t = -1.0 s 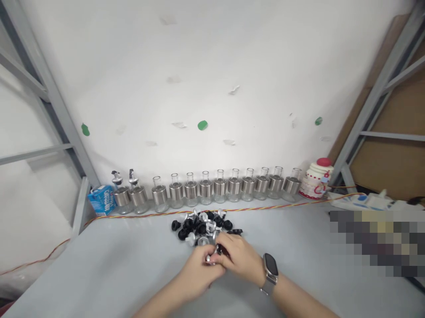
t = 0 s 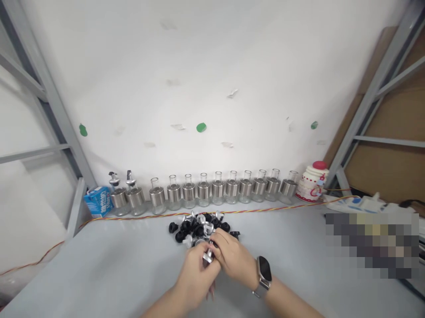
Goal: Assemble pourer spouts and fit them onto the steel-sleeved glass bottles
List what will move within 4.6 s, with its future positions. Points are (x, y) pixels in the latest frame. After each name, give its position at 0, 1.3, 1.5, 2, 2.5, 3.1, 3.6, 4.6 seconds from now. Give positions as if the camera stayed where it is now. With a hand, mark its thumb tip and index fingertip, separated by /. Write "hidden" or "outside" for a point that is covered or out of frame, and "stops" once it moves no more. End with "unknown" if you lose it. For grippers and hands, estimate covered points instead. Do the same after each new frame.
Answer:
silver pourer spout: (208, 256) (207, 241) (195, 238) (204, 240) (203, 240) (209, 237) stops
left hand: (216, 260)/(217, 260) (201, 251)/(210, 243) (204, 235)/(203, 235) (212, 239)/(209, 221) (211, 239)/(204, 222) (204, 233)/(201, 217) (201, 229)/(206, 224) (203, 243)/(206, 222)
right hand: (212, 245)/(209, 245) (211, 248)/(210, 239) (214, 241)/(209, 227) (206, 255)/(203, 249) (209, 257)/(202, 240) (211, 250)/(207, 233) (211, 250)/(205, 232) (211, 247)/(206, 236)

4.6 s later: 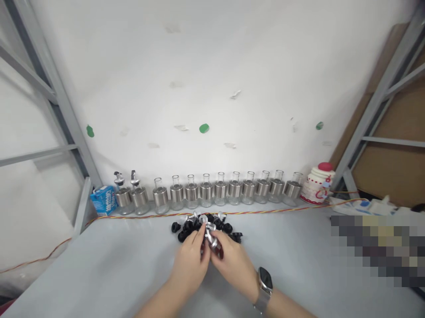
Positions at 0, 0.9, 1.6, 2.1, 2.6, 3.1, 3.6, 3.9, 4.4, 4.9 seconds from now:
silver pourer spout: (211, 239) (215, 247) (216, 253) (221, 247) (216, 247) (216, 247) (218, 247) (217, 244) (218, 245) (218, 248)
left hand: (205, 243)/(208, 222) (207, 240)/(210, 236) (208, 238)/(216, 245) (182, 218)/(211, 233) (215, 249)/(215, 236) (213, 246)/(211, 235) (214, 240)/(212, 239) (214, 236)/(214, 233) (214, 237)/(215, 234) (215, 242)/(215, 238)
right hand: (214, 247)/(208, 236) (212, 253)/(209, 246) (209, 261)/(212, 257) (215, 255)/(216, 248) (217, 258)/(212, 249) (215, 251)/(212, 245) (217, 243)/(216, 248) (218, 240)/(216, 244) (218, 243)/(217, 244) (214, 245)/(212, 246)

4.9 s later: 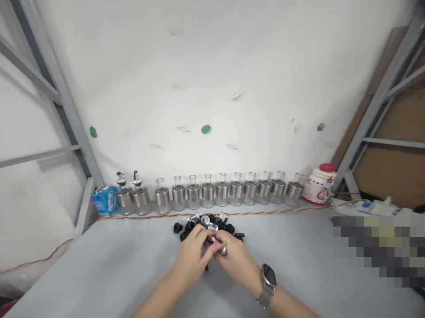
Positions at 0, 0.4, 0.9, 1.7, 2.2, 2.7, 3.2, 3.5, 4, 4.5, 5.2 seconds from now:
left hand: (218, 243)/(218, 239) (215, 246)/(212, 250) (212, 239)/(212, 256) (216, 244)/(218, 232) (214, 235)/(214, 239) (215, 234)/(212, 247) (214, 234)/(209, 242) (212, 237)/(210, 245) (217, 236)/(214, 245) (217, 238)/(209, 242) (215, 234)/(217, 240)

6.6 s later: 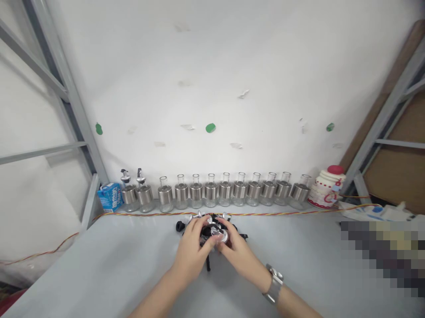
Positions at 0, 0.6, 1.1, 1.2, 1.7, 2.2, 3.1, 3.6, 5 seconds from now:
silver pourer spout: (221, 236) (211, 234) (214, 238) (214, 239) (210, 239) (214, 246) (217, 242) (212, 238) (212, 247)
small black spout lever cap: (215, 231) hidden hidden hidden hidden hidden (225, 234) (223, 229) hidden
left hand: (216, 235)/(213, 219) (211, 236)/(215, 234) (215, 244)/(214, 229) (217, 243)/(218, 234) (209, 244)/(209, 241) (215, 249)/(218, 246) (226, 248)/(224, 242) (224, 244)/(218, 235) (219, 248)/(220, 247)
right hand: (218, 238)/(216, 220) (220, 237)/(213, 225) (221, 238)/(215, 239) (221, 238)/(215, 240) (214, 252)/(208, 235) (217, 241)/(217, 248) (226, 229)/(222, 234) (227, 223)/(217, 224) (216, 235)/(218, 238)

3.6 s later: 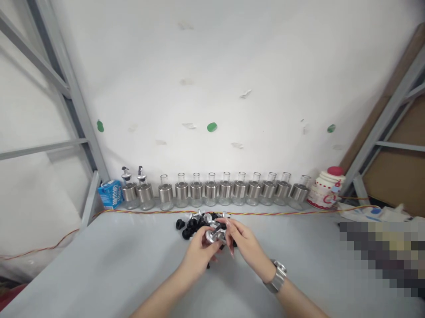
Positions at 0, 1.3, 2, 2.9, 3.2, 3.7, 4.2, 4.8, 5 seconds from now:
silver pourer spout: (212, 236) (212, 245) (216, 254) (216, 250) (218, 251) (213, 237) (204, 233) (202, 237) (199, 239)
small black spout lever cap: (223, 227) hidden (219, 242) (219, 238) (221, 238) (245, 210) hidden hidden hidden
left hand: (225, 242)/(218, 233) (219, 246)/(220, 246) (220, 262)/(225, 266) (217, 252)/(219, 258) (221, 252)/(221, 261) (216, 237)/(214, 246) (210, 231)/(207, 230) (207, 231)/(194, 210) (194, 218)/(185, 202)
right hand: (227, 222)/(217, 222) (217, 234)/(218, 237) (217, 244)/(216, 244) (216, 239)/(214, 239) (219, 241)/(215, 241) (241, 207)/(235, 216) (228, 218)/(229, 211) (232, 218)/(229, 215) (229, 224)/(225, 219)

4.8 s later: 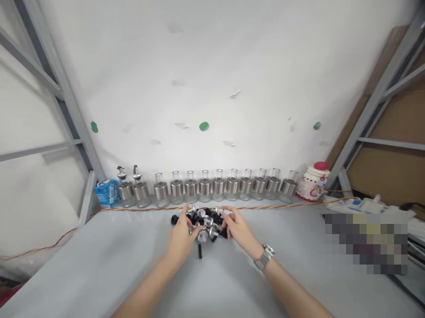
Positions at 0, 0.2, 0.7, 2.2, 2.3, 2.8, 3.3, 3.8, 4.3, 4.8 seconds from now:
steel-sleeved glass bottle with spout: (141, 192) (141, 192) (139, 192) (173, 195) (192, 210) (210, 248) (207, 240) (209, 240) (204, 240) (206, 235)
left hand: (200, 226)/(188, 207) (187, 213)/(179, 199) (140, 186)/(127, 181) (180, 198)/(168, 187) (196, 212)/(186, 200) (216, 256)/(208, 231) (213, 245)/(206, 223) (214, 246)/(208, 221) (216, 244)/(206, 225) (216, 239)/(204, 220)
right hand: (223, 213)/(221, 210) (220, 218)/(217, 214) (214, 233)/(208, 232) (221, 212)/(214, 227) (226, 207)/(220, 218) (222, 211)/(219, 225) (223, 210)/(219, 223) (220, 212)/(217, 226) (218, 218)/(214, 230) (218, 227)/(217, 208)

